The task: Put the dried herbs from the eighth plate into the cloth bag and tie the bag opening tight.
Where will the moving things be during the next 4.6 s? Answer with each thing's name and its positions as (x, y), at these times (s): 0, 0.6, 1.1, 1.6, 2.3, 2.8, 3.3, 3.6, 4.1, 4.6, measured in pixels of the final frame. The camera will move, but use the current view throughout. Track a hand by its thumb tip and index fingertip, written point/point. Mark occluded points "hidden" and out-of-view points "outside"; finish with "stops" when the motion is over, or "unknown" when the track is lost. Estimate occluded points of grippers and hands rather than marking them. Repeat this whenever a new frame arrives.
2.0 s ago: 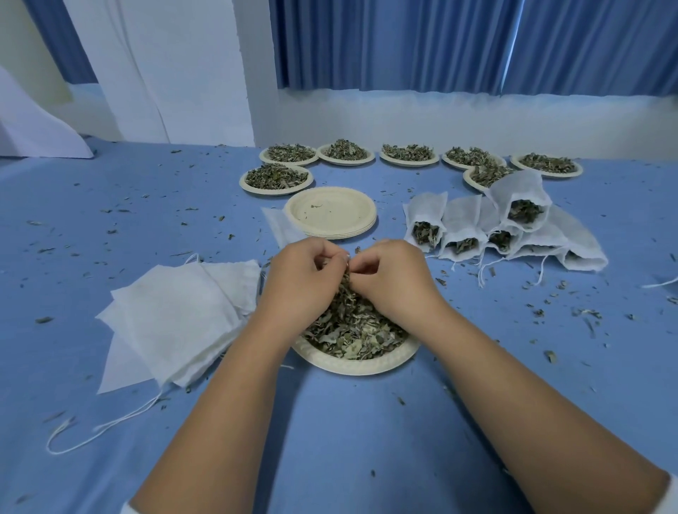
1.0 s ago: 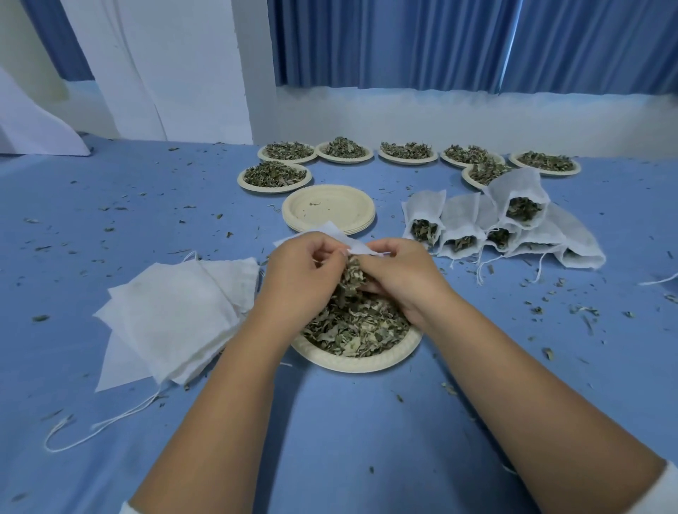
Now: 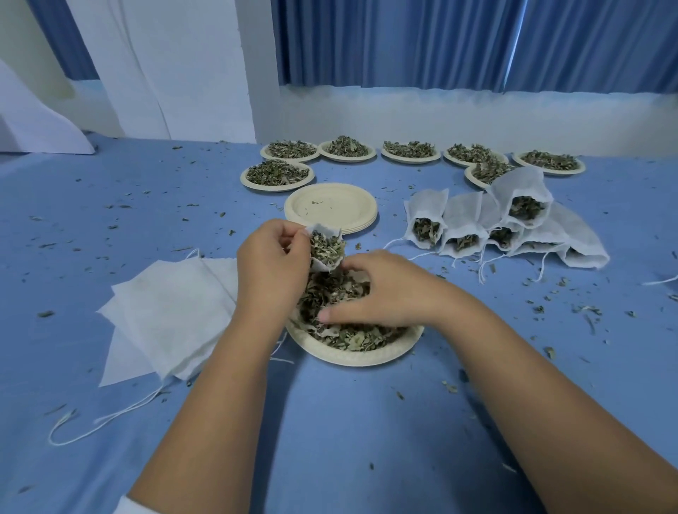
white drawstring cloth bag: (324, 246) (315, 243) (323, 247) (324, 258) (254, 248) (262, 240) (246, 247) (249, 250) (351, 255) (334, 255)
pile of dried herbs: (344, 309) (338, 309) (344, 305) (354, 250) (356, 293) (355, 307) (353, 278) (344, 270) (359, 289) (352, 284)
left hand: (300, 227)/(307, 234) (285, 222)/(293, 224) (298, 226)/(306, 231) (319, 235)/(329, 240) (327, 251)/(342, 254) (339, 252)/(350, 256) (322, 241)/(333, 246) (320, 239)/(332, 239) (343, 242)/(351, 251) (323, 234)/(329, 239)
right hand: (318, 316)/(332, 268) (318, 320)/(300, 290) (330, 311)/(321, 287) (345, 243)/(346, 229) (339, 254)/(371, 275) (346, 271)/(351, 289) (345, 257)/(351, 237) (337, 255)/(333, 253) (344, 259)/(352, 257) (340, 252)/(346, 255)

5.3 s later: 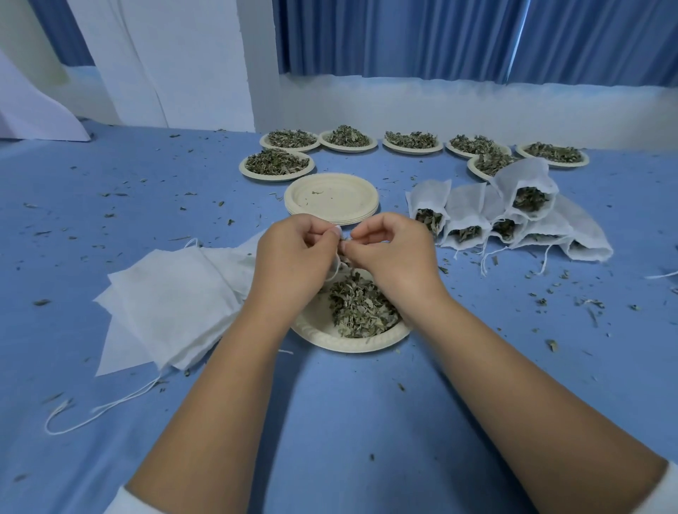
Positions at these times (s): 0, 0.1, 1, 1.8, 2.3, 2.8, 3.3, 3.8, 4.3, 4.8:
white drawstring cloth bag: (339, 260) (338, 260) (329, 239) (325, 237) (328, 239) (326, 231) (324, 254) (260, 237) (248, 241) (331, 241)
pile of dried herbs: (361, 305) (361, 305) (361, 305) (344, 302) (325, 304) (349, 266) (350, 268) (349, 276) (347, 282) (338, 246)
left hand: (333, 227)/(340, 236) (332, 226)/(340, 233) (309, 212)/(318, 219) (302, 207)/(312, 214) (306, 209)/(316, 216) (303, 212)/(312, 218) (314, 222)/(329, 226) (339, 234)/(346, 241) (332, 229)/(341, 237) (318, 217)/(330, 218)
right hand: (338, 245)/(352, 236) (335, 242)/(353, 231) (338, 249)/(339, 261) (347, 311)/(349, 270) (313, 316)/(297, 291) (340, 264)/(336, 247) (339, 248)/(336, 234) (351, 249)/(338, 242) (346, 245)/(334, 242) (328, 239)/(328, 233)

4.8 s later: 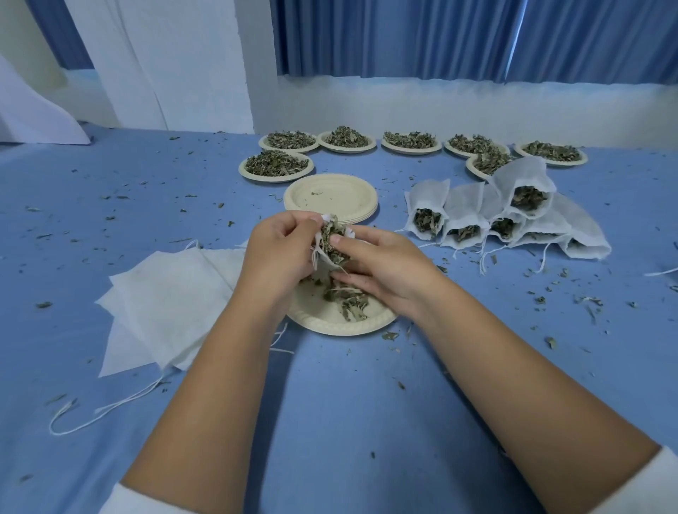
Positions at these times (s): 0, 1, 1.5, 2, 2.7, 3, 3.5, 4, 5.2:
white drawstring cloth bag: (331, 242) (341, 235) (334, 243) (322, 230) (326, 230) (329, 230) (326, 229) (332, 234) (263, 241)
pile of dried herbs: (337, 246) (340, 297) (340, 297) (336, 294) (335, 300) (324, 305) (322, 302) (355, 229) (361, 244)
left hand: (317, 218)/(329, 219) (323, 220)/(333, 225) (319, 219)/(333, 224) (294, 204)/(305, 209) (299, 204)/(311, 209) (301, 204)/(314, 209) (298, 204)/(310, 210) (310, 207)/(321, 211) (342, 231)/(350, 239)
right hand: (328, 240)/(327, 234) (336, 250)/(325, 243) (326, 247)/(331, 244) (331, 310)/(304, 275) (336, 318)/(320, 272) (313, 323)/(293, 306) (314, 316)/(300, 305) (342, 230)/(340, 218) (347, 250)/(340, 249)

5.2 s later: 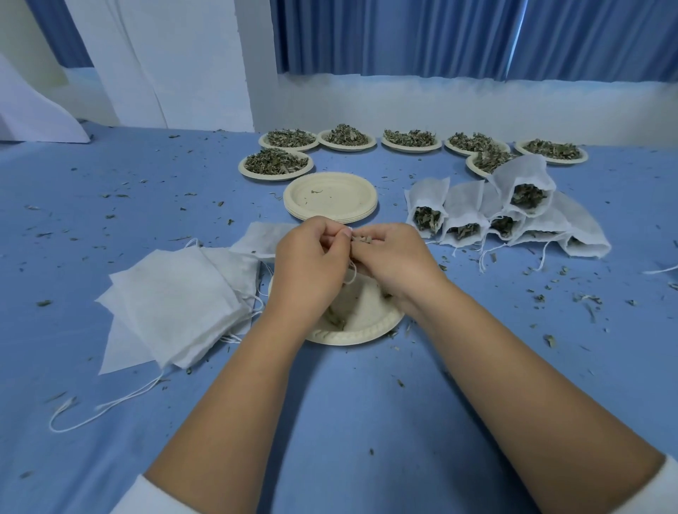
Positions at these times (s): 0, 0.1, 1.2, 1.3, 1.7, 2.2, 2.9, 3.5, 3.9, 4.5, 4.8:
white drawstring cloth bag: (263, 240) (258, 241) (261, 242) (261, 243) (250, 238) (341, 240) (318, 228) (322, 231) stops
pile of dried herbs: (360, 242) (358, 255) hidden hidden hidden (338, 241) hidden hidden hidden hidden hidden
left hand: (342, 229)/(349, 237) (337, 229)/(346, 236) (340, 228)/(347, 236) (340, 229)/(349, 236) (331, 218)/(342, 224) (321, 216)/(335, 221) (289, 200)/(302, 205) (296, 204)/(307, 209) (299, 204)/(309, 210) stops
right hand: (346, 248)/(339, 248) (350, 246)/(340, 252) (349, 251)/(340, 240) (346, 250)/(339, 241) (340, 240)/(334, 229) (329, 239)/(326, 239) (374, 255)/(340, 248) (351, 281)/(300, 286) (365, 291)/(321, 293) (312, 322)/(296, 320) (316, 309)/(312, 313)

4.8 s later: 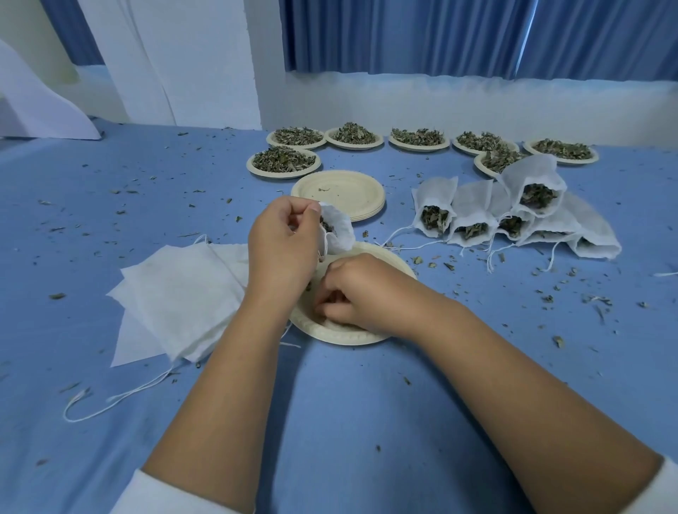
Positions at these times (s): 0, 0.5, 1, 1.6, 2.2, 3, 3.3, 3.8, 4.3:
white drawstring cloth bag: (335, 228) (339, 233) (341, 228) (341, 229) (339, 228) (359, 231) (370, 235) (352, 195) (440, 146)
left hand: (311, 203)/(322, 208) (324, 205)/(334, 212) (316, 203)/(328, 210) (319, 205)/(329, 212) (316, 204)/(325, 213) (343, 208)/(358, 216) (360, 210)/(374, 219) (409, 211)/(424, 215) (374, 188)/(373, 173)
right hand: (323, 306)/(319, 310) (351, 224)/(345, 222) (373, 220)/(352, 215) (335, 308)/(322, 298) (340, 289)/(324, 289) (348, 231)/(349, 230) (354, 230)/(366, 230) (401, 197)/(391, 206) (471, 179)/(461, 166)

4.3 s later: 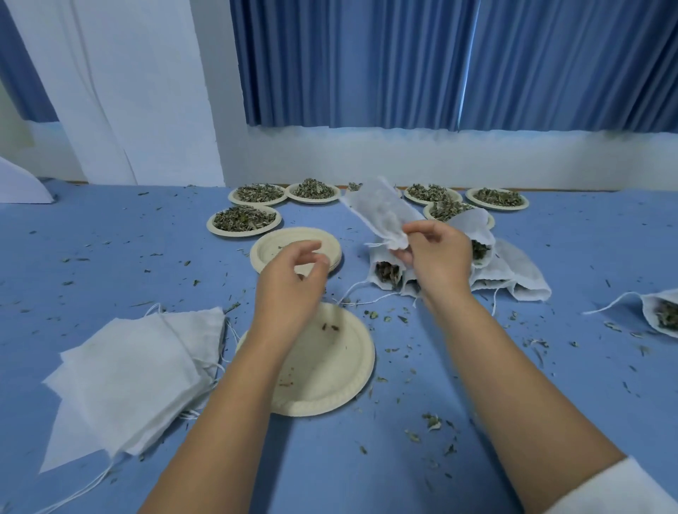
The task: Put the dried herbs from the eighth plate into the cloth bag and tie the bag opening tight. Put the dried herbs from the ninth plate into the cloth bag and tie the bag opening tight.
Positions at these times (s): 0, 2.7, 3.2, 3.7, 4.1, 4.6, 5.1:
white drawstring cloth bag: (381, 212) hidden hidden hidden (410, 231) stops
paper plate of dried herbs: (258, 194) (249, 185) (246, 188) (237, 183) (258, 259) (321, 358) (309, 361)
flat white drawstring cloth bag: hidden hidden hidden hidden (113, 298) (113, 298) (91, 303)
left hand: (323, 254)/(322, 239) (243, 203)/(243, 211) (240, 205)/(239, 215) (208, 190)/(207, 210) (209, 256)/(208, 275) (269, 339)/(251, 373) (144, 314)/(143, 313)

